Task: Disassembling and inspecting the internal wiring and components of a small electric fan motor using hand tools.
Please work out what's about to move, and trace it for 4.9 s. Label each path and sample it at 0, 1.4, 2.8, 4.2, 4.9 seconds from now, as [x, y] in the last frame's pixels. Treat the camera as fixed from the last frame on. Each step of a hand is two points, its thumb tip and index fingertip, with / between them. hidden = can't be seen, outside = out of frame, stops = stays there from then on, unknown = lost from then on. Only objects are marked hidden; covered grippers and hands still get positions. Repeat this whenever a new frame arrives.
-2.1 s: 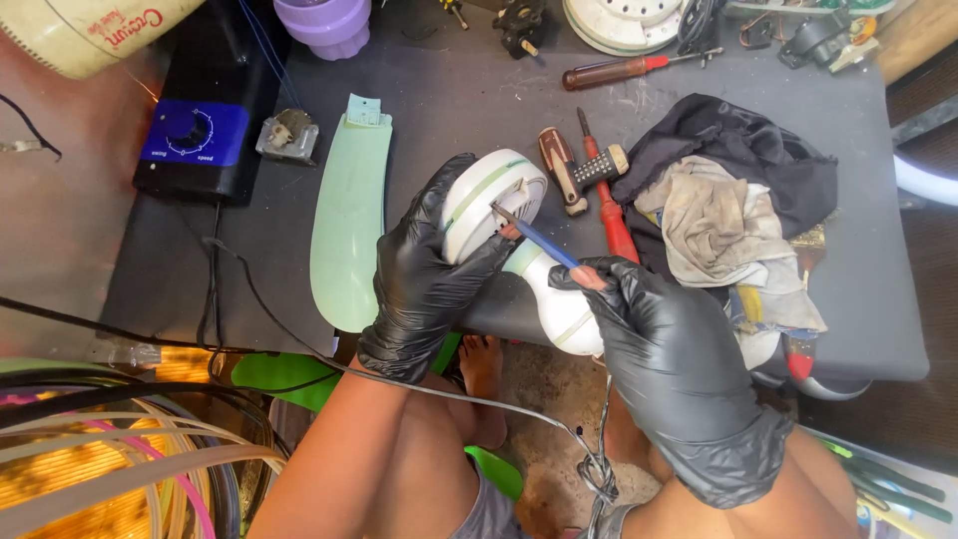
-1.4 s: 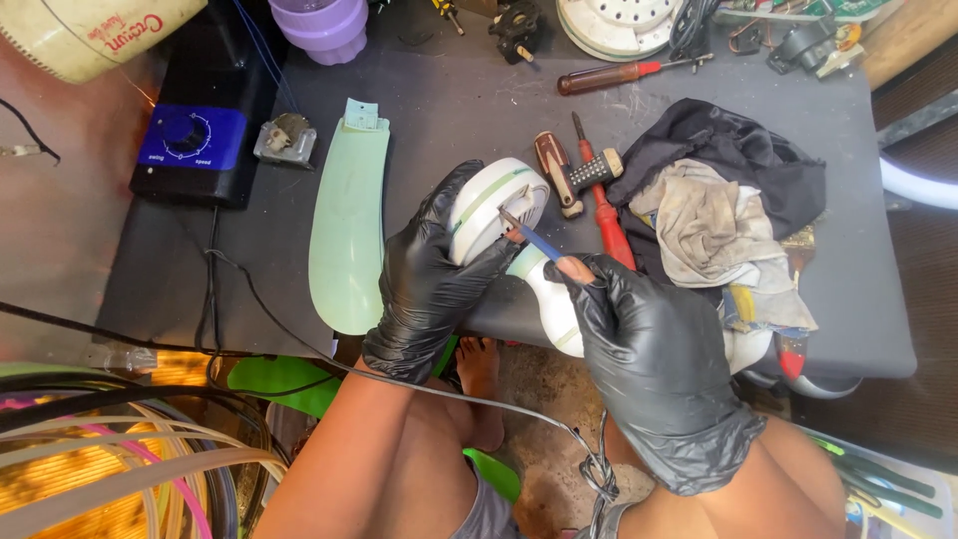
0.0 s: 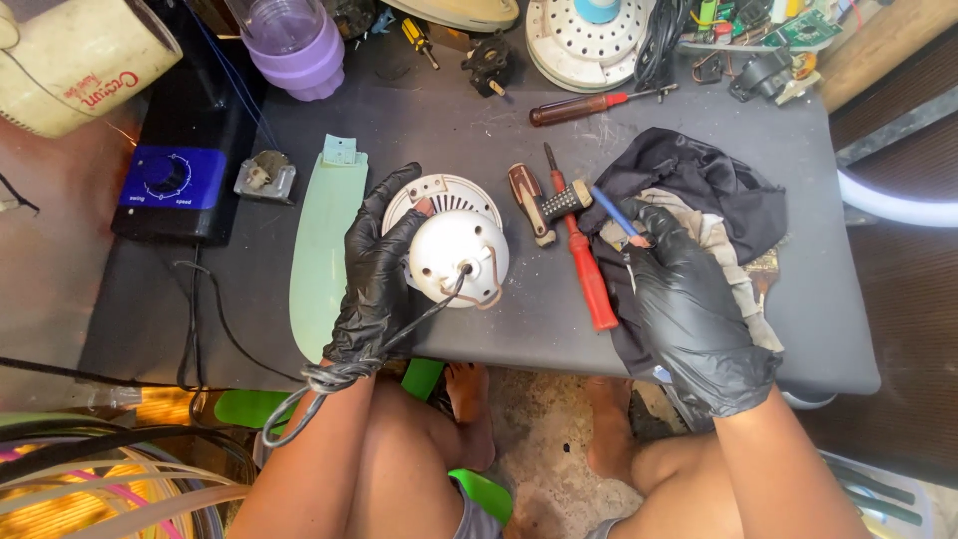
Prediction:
white fan motor with cord: [452, 240] [457, 238] [435, 220] stops
blue screwdriver shaft: [614, 213] [555, 228] [553, 217] [519, 258] [491, 281]
maroon and black screwdriver T-handle: [540, 204] [540, 204] [540, 204] [543, 199] [674, 261]
left hand: [429, 202]/[409, 170] [432, 207]/[432, 179] [531, 282]/[528, 275] [548, 277]/[541, 292] [543, 273]/[522, 258]
right hand: [609, 240]/[580, 231] [575, 238]/[560, 213] [591, 245]/[586, 208] [530, 213]/[562, 190] [692, 211]/[676, 228]

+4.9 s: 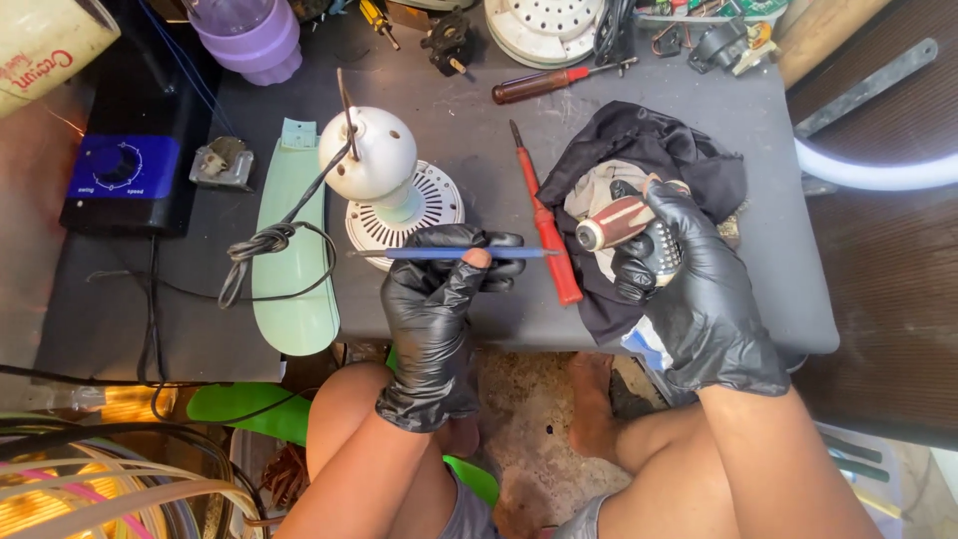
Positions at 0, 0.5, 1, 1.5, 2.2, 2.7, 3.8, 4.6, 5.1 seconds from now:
white fan motor with cord: [392, 196] [392, 196] [392, 196] [392, 196] [400, 197] [410, 203] [443, 230] stops
blue screwdriver shaft: [449, 253] [456, 263] [455, 248] [494, 242] [481, 171] [466, 157] [512, 151] [500, 180] [485, 185]
maroon and black screwdriver T-handle: [629, 225] [579, 235] [558, 239] [563, 314] [493, 292] [467, 273] [518, 229] [519, 234] [519, 238]
left hand: [500, 242]/[480, 229] [512, 247]/[489, 236] [486, 234]/[491, 226] [511, 253]/[510, 246] [361, 203]/[338, 209] [382, 188]/[358, 162] [449, 197]/[407, 142] [443, 200]/[402, 159] [437, 181]/[407, 159]
right hand: [642, 172]/[630, 192] [601, 207]/[597, 237] [573, 219]/[570, 229] [560, 288]/[539, 283] [456, 207]/[470, 222] [423, 207]/[442, 203] [440, 221]/[475, 191] [451, 233]/[465, 217] [465, 221]/[475, 217]

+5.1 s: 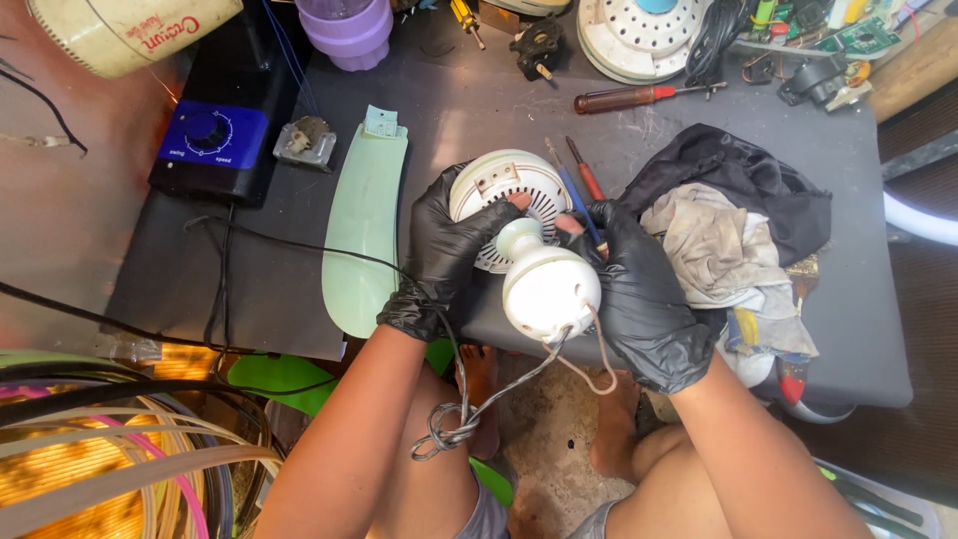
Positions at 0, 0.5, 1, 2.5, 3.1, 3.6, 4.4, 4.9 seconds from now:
white fan motor with cord: [524, 240] [525, 244] [538, 248] [549, 256] [544, 244] [540, 246] [541, 237] [546, 240]
blue screwdriver shaft: [575, 195] [551, 229] [554, 229] [574, 243] [572, 229] [559, 226] stops
maroon and black screwdriver T-handle: [605, 252] [600, 275] hidden hidden [657, 280] [649, 273] [652, 280] [668, 277]
left hand: [528, 185]/[497, 159] [532, 216]/[493, 159] [539, 219]/[499, 160] [545, 219]/[556, 204] [537, 207]/[551, 190] [527, 216]/[536, 160] [525, 201]/[538, 190] [532, 208]/[530, 151]
right hand: [551, 227]/[558, 224] [598, 278]/[580, 231] [585, 301]/[578, 231] [577, 276]/[568, 226] [648, 297]/[620, 260] [690, 276]/[602, 242] [665, 282]/[868, 175] [669, 274]/[720, 199]

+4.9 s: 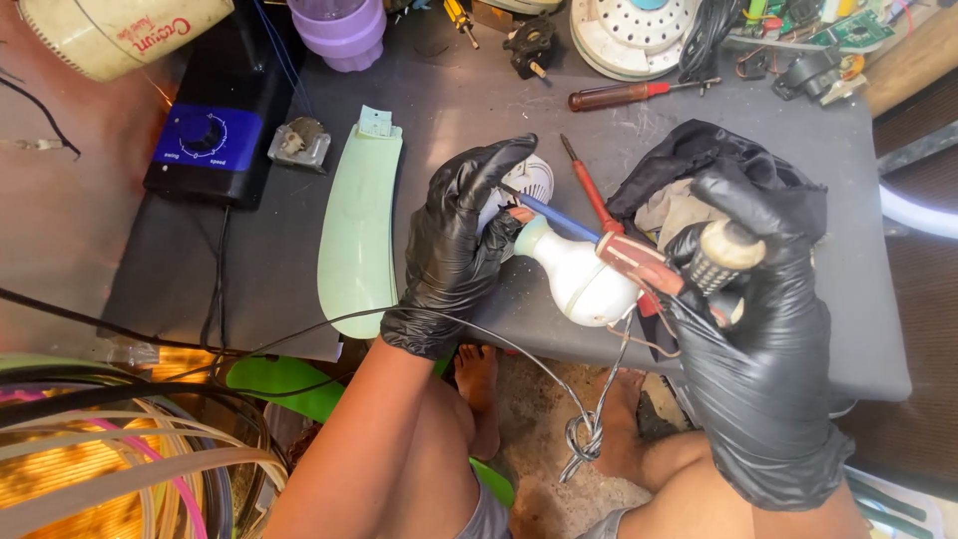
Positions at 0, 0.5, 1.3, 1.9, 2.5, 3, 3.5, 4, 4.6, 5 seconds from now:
white fan motor with cord: [539, 237] [544, 237] [541, 235] [546, 230] [545, 223] [537, 224] [537, 223] [537, 232] [525, 229] [518, 229]
blue screwdriver shaft: [555, 217] [562, 217] [569, 210] [564, 215] [568, 221] [558, 225] [553, 217] [556, 219] [544, 216] [580, 214]
maroon and black screwdriver T-handle: [662, 273] [657, 279] [662, 273] [640, 282] [655, 297] [620, 284] [630, 274] [648, 280] [626, 280] [679, 270]
left hand: [525, 205]/[522, 148] [537, 211]/[479, 117] [532, 204]/[498, 135] [536, 197]/[522, 150] [526, 220]/[568, 187] [520, 199]/[549, 192] [525, 194]/[544, 182] [514, 194]/[541, 183] [511, 200]/[478, 131] [494, 188]/[467, 135]
right hand: [663, 270]/[712, 193] [629, 265]/[663, 222] [642, 265]/[660, 227] [637, 268]/[640, 229] [601, 342]/[611, 236] [604, 303]/[609, 229] [649, 300]/[650, 218] [638, 290]/[626, 249] [636, 289]/[623, 239] [669, 274]/[673, 230]

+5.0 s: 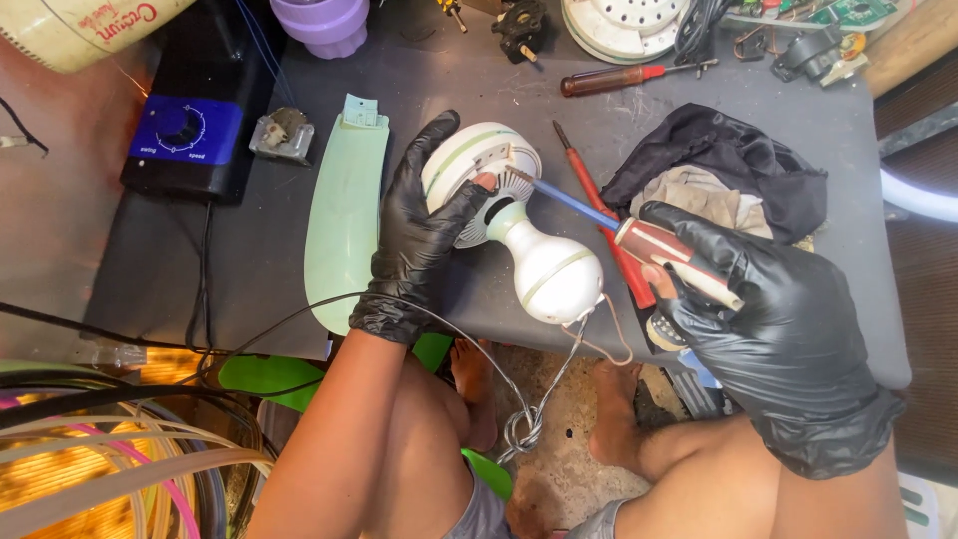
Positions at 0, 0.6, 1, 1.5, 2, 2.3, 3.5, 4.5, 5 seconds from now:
white fan motor with cord: [507, 220] [444, 200] [458, 210] [452, 209] [442, 197] [454, 211] [493, 184] [501, 207] [503, 217]
blue screwdriver shaft: [570, 204] [579, 200] [570, 221] [573, 225] [568, 228] [569, 228] [581, 233] [602, 231] [593, 243]
maroon and black screwdriver T-handle: [674, 260] [675, 265] [666, 277] [668, 281] [663, 282] [666, 283] [659, 283] [687, 291] [664, 303]
left hand: [482, 178]/[451, 123] [385, 165]/[391, 132] [399, 161]/[406, 137] [392, 159]/[393, 137] [391, 175]/[379, 141] [391, 152]/[404, 148] [429, 158]/[432, 138] [452, 146]/[465, 149] [459, 153]/[468, 139]
right hand: [663, 265]/[667, 219] [668, 292]/[658, 225] [664, 310]/[633, 245] [667, 298]/[638, 248] [655, 296]/[634, 249] [668, 314]/[638, 252] [650, 305]/[635, 252] [674, 311]/[679, 252] [657, 320]/[638, 268]

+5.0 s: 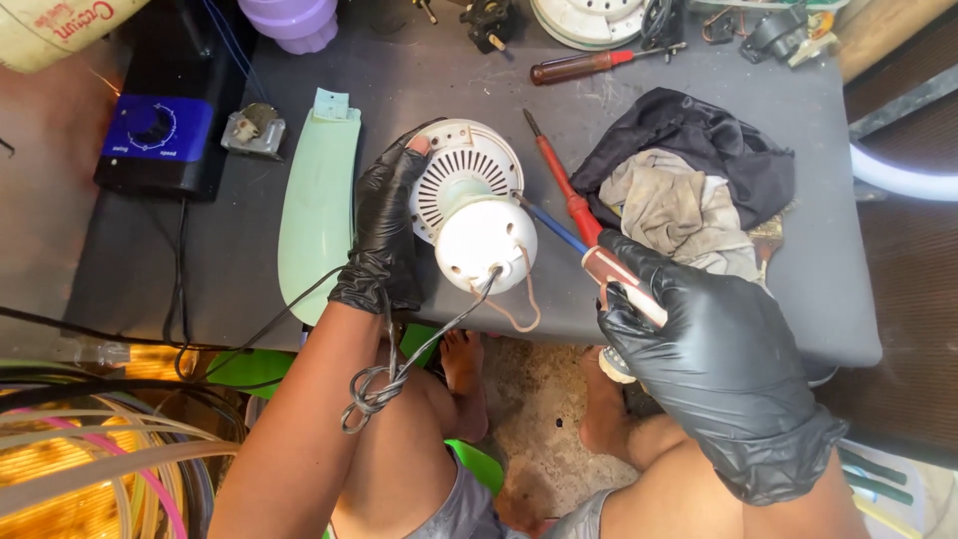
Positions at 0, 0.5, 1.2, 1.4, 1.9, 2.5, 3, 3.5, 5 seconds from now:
white fan motor with cord: [473, 205] [465, 184] [486, 188] [487, 188] [496, 191] [490, 183] stops
blue screwdriver shaft: [554, 226] [554, 244] [489, 257] [492, 255] [495, 252] [492, 246] stops
maroon and black screwdriver T-handle: [623, 284] [635, 290] [576, 300] [579, 301] [580, 300] [572, 288] [541, 279] [579, 288] [577, 285]
left hand: [425, 142]/[436, 128] [435, 154]/[429, 134] [444, 160]/[413, 139] [445, 164]/[412, 138] [454, 167]/[416, 140] [448, 158]/[413, 139] stops
right hand: [616, 301]/[598, 250] [607, 291]/[595, 263] [560, 309]/[534, 276] [561, 304]/[543, 282] [557, 300]/[545, 285] [579, 300]/[569, 270] [579, 301]/[556, 258] [565, 280]/[548, 262] [568, 284]/[549, 261]

